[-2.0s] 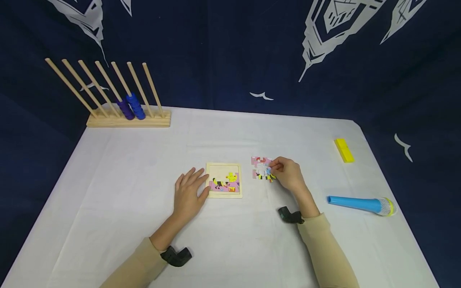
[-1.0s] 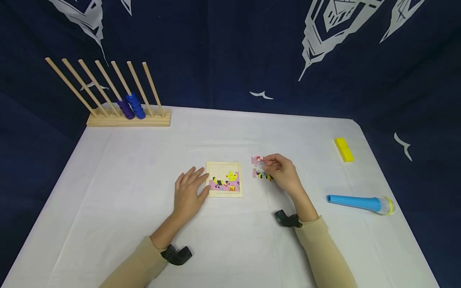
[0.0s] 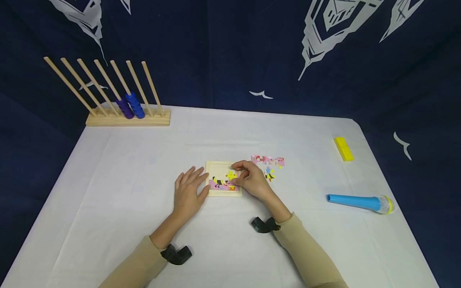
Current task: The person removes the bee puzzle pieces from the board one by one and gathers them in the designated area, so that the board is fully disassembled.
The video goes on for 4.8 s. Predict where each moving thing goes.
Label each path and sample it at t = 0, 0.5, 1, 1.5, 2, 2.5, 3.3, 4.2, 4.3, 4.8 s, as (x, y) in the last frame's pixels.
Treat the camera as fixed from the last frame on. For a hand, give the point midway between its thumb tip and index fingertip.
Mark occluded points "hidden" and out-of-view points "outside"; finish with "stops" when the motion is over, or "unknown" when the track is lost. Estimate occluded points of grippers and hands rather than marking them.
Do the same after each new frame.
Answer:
puzzle piece with yellow bee face: (231, 175) (231, 175) (231, 175) (231, 175) (231, 175) (233, 176) (233, 176) (232, 174) (234, 173) (268, 151)
right hand: (237, 174) (237, 176) (237, 176) (236, 176) (236, 177) (236, 176) (236, 177) (238, 172) (239, 171) (271, 150)

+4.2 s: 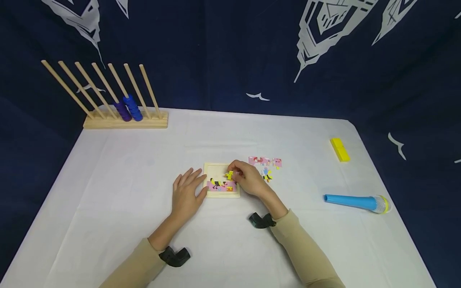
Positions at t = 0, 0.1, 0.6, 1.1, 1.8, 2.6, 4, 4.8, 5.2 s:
puzzle piece with yellow bee face: (230, 175) (231, 174) (264, 152) (285, 172) (278, 173) stops
right hand: (235, 173) (236, 172) (268, 151) (292, 169) (286, 172) (290, 166) (216, 179) (215, 184) (215, 184)

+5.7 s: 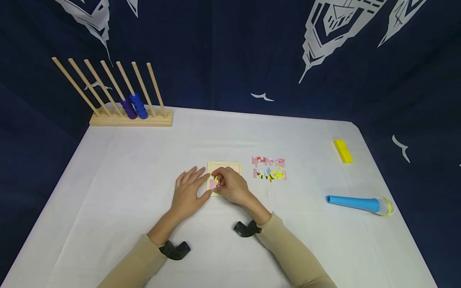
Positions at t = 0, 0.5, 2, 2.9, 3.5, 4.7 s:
pink corner puzzle piece with bee tail: (215, 182) (215, 181) (262, 182) stops
right hand: (218, 184) (219, 181) (269, 182) (265, 186) (272, 178) (231, 182)

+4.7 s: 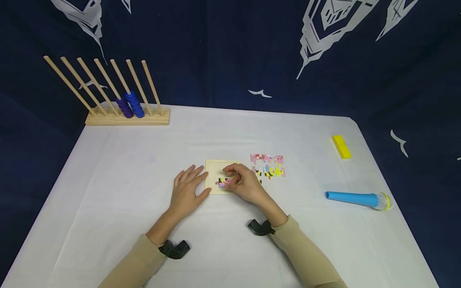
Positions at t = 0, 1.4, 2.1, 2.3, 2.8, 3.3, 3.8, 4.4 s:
pink edge puzzle piece with bee legs: (223, 183) (223, 182) (224, 182) (224, 182) (223, 184) (238, 175) (278, 177) (270, 184)
right hand: (229, 180) (228, 183) (228, 183) (228, 183) (228, 183) (245, 173) (285, 174) (278, 180)

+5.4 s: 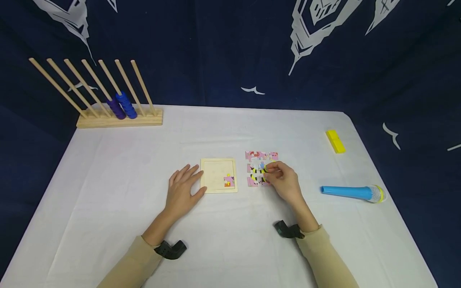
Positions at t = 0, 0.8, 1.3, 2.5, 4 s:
pink corner puzzle piece with orange honey pot: (229, 182) (229, 182) (229, 182) (229, 181) (245, 171)
right hand: (270, 171) (233, 175) (230, 178) (231, 180) (249, 169)

